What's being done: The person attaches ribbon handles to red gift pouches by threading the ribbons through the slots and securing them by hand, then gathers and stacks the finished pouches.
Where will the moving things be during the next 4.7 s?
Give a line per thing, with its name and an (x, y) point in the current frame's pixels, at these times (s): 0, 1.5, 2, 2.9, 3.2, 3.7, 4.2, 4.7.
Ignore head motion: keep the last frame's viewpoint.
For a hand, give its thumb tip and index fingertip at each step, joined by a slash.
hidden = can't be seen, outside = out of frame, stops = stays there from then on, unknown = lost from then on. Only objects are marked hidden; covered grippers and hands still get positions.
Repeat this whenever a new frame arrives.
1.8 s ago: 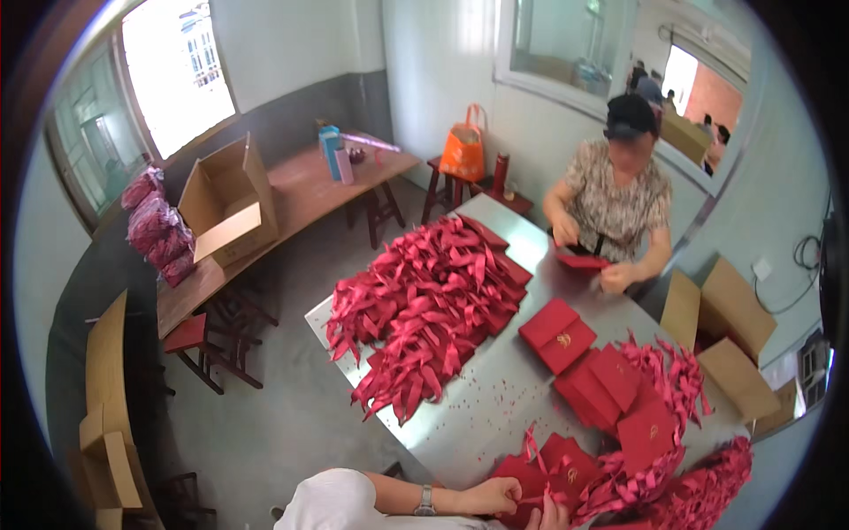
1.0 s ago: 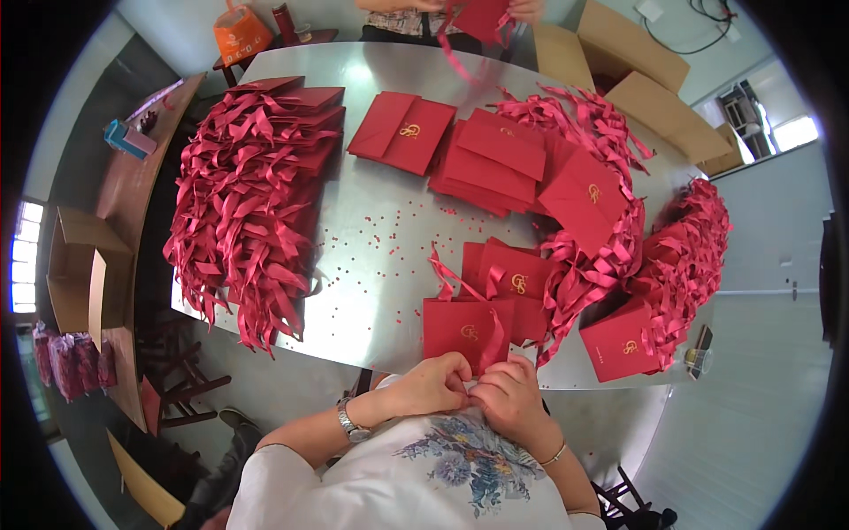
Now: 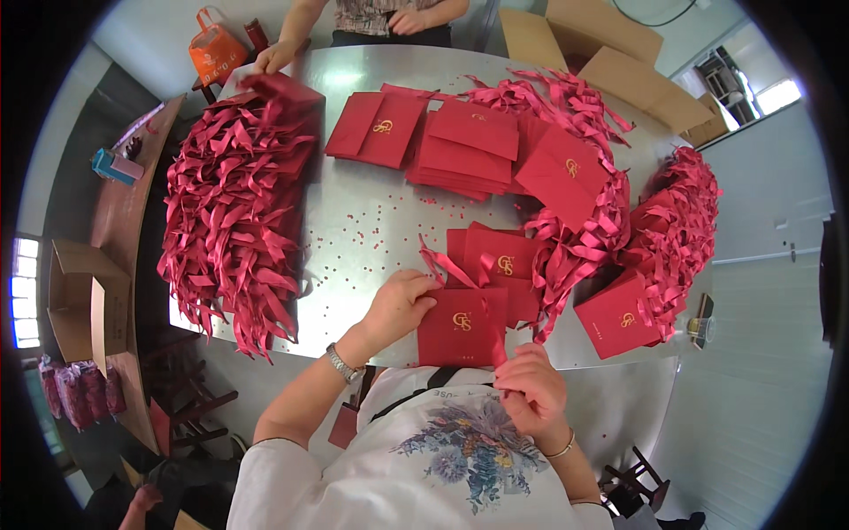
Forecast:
red gift pouch with gold logo: (460, 326) (443, 332) (440, 330) (438, 324) (435, 322) (437, 321) (439, 327) (443, 328)
pink satin ribbon: (494, 327) (453, 277) (446, 272) (437, 267) (435, 262) (446, 268) (456, 266) (468, 269)
left hand: (431, 302)/(440, 284) (432, 324)/(437, 312) (431, 325)/(434, 314) (417, 312)/(423, 299) (408, 305)/(416, 294) (416, 302)/(425, 297) (425, 315)/(435, 303) (428, 307)/(437, 298)
right hand: (498, 393)/(499, 385) (444, 322)/(449, 323) (437, 321)/(443, 321) (447, 319)/(454, 322) (448, 320)/(454, 321) (439, 319)/(446, 318) stops

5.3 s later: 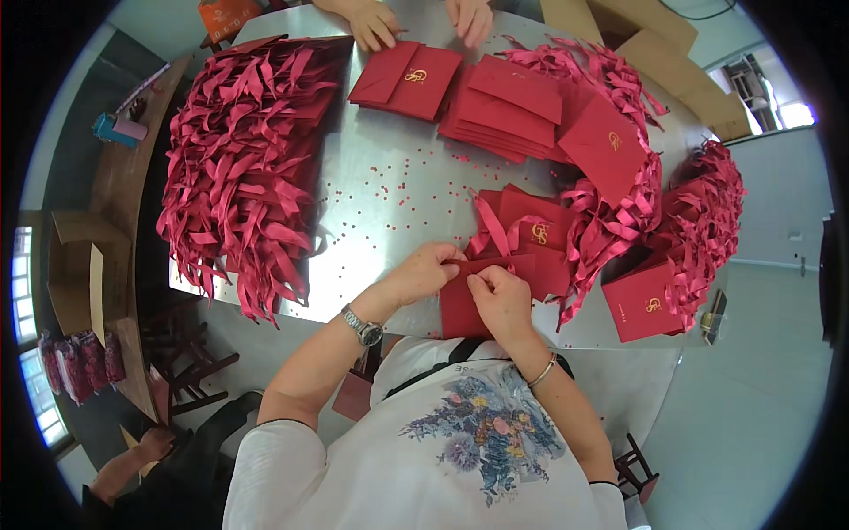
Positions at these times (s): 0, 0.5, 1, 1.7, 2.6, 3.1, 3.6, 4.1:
pink satin ribbon: (496, 238) (494, 237) (497, 234) hidden hidden (464, 235) (465, 250) (454, 244)
left hand: (455, 270)/(463, 267) (456, 270)/(463, 265) (460, 274)/(472, 264) (445, 267)/(461, 255) (461, 257)/(465, 255) (434, 208)/(439, 206) (434, 220)/(437, 220) (412, 211)/(414, 210)
right hand: (473, 278)/(479, 280) (472, 277)/(477, 280) (471, 273)/(476, 278) (459, 264)/(475, 255) (459, 286)/(483, 275) (486, 291)/(492, 270) (492, 271)/(482, 283) (499, 274)/(493, 272)

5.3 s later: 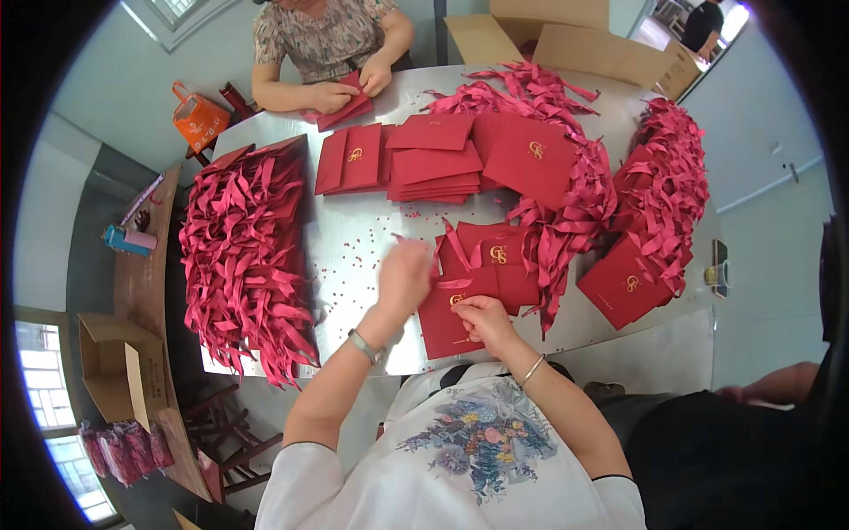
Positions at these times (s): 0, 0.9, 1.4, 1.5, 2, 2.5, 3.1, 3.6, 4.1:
red gift pouch with gold logo: (454, 318) (497, 317) (617, 289) stops
pink satin ribbon: (448, 284) (576, 276) (631, 273) (624, 274) (627, 275) hidden hidden hidden hidden
red gift pouch with gold logo: hidden hidden (483, 275) (483, 275) (487, 277) (462, 309) (453, 334) stops
left hand: (423, 257)/(420, 246) (465, 300)/(467, 293) (429, 294)/(429, 278) (436, 292)/(437, 277) (464, 271)/(473, 244) (446, 304)/(445, 279) (459, 309)/(460, 296) (460, 312)/(464, 301) (462, 315)/(469, 300)
right hand: (456, 306)/(453, 311) (502, 324)/(513, 301) (618, 309)/(641, 304) (613, 308)/(645, 307) (548, 337)/(546, 315) (501, 336)/(503, 331) (478, 312)/(481, 311) stops

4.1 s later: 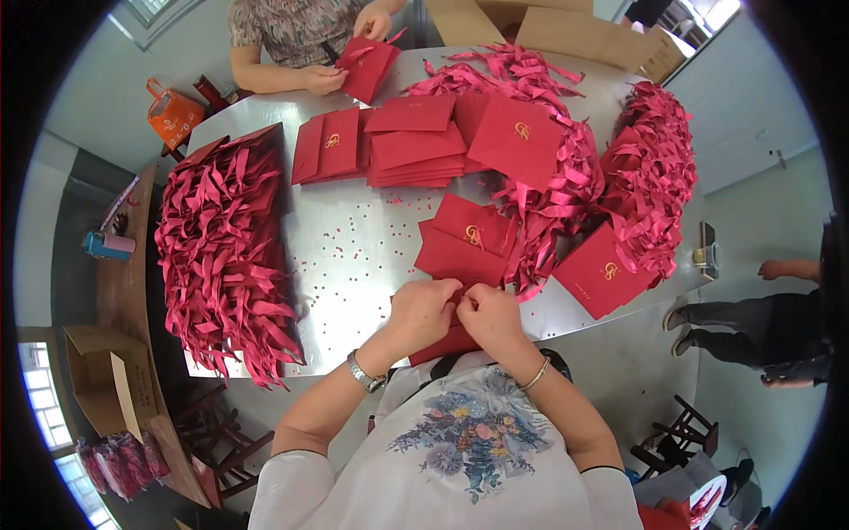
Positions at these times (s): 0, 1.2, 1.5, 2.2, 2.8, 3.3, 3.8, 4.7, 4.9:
red gift pouch with gold logo: (444, 329) (436, 324) (437, 324) (438, 316) (427, 327) (424, 325) (427, 330) stops
pink satin ribbon: (523, 294) (442, 278) (450, 285) (482, 289) (453, 285) (458, 285) (457, 283) (466, 291) (468, 292)
left hand: (450, 304)/(457, 289) (411, 264)/(413, 254) (411, 309)/(415, 297) (405, 300)/(407, 293) (407, 315)/(412, 307) (408, 314)/(412, 304) (408, 322)/(419, 301) (411, 313)/(414, 310) (409, 302)/(414, 298)
right hand: (462, 299)/(471, 304) (457, 309)/(467, 281) (461, 312)/(470, 278) (576, 352)/(569, 322) (424, 317)/(431, 322) (419, 316)/(433, 319) (423, 309)/(431, 316) (419, 315)/(430, 321) (418, 318)/(428, 322)

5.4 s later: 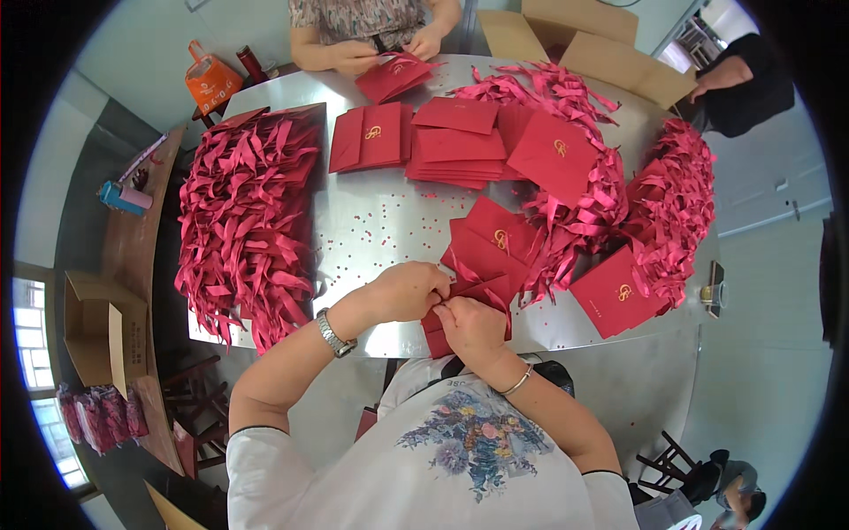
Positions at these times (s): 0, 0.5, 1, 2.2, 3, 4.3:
red gift pouch with gold logo: (458, 321) (464, 317) (460, 307) (448, 304) (445, 308) (446, 312)
pink satin ribbon: (483, 289) (474, 300) (465, 298) (423, 262) (432, 264) (435, 265)
left hand: (433, 301)/(441, 299) (427, 293)/(430, 292) (416, 288)/(416, 289) (383, 235)/(396, 215) (406, 238)/(410, 232) (424, 245)/(426, 242)
right hand: (439, 309)/(450, 312) (509, 295)/(509, 284) (510, 297)/(511, 295) (464, 306)/(459, 296) (466, 309)/(457, 303) (460, 315)/(452, 306)

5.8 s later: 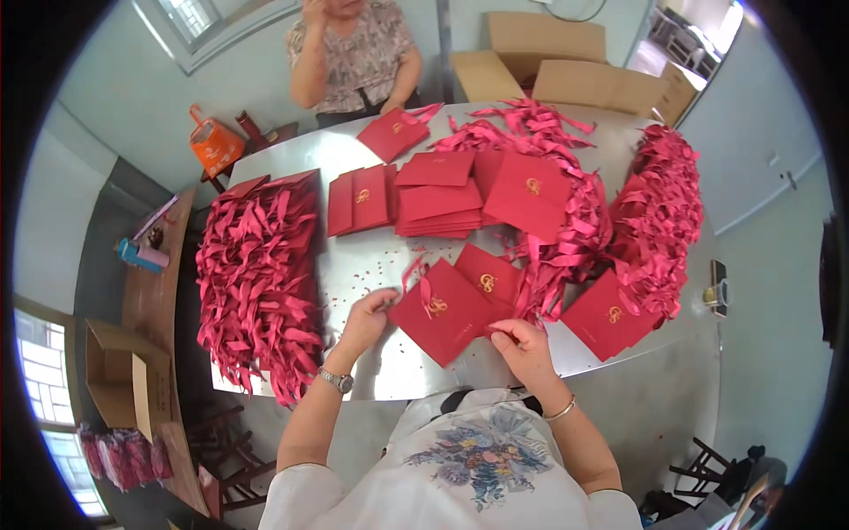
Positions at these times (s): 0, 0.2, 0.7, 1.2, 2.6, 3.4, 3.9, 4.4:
red gift pouch with gold logo: (440, 311) (406, 291) (393, 293) (374, 304) hidden hidden hidden (507, 353)
pink satin ribbon: (419, 281) (389, 254) (369, 243) hidden hidden hidden hidden hidden
left hand: (384, 313)/(396, 297) (376, 295)/(378, 280) (402, 272)/(393, 252) (352, 294)/(349, 275) (522, 360)/(514, 360) (537, 359)/(522, 350) (464, 337)/(458, 328) (503, 316)/(499, 309)
right hand: (496, 334)/(493, 326) (486, 347)/(484, 338) (478, 348)/(476, 339) (465, 335)/(462, 324) (554, 370)/(544, 362) (567, 370)/(556, 363) (518, 362)/(512, 354) (534, 332)/(535, 328)

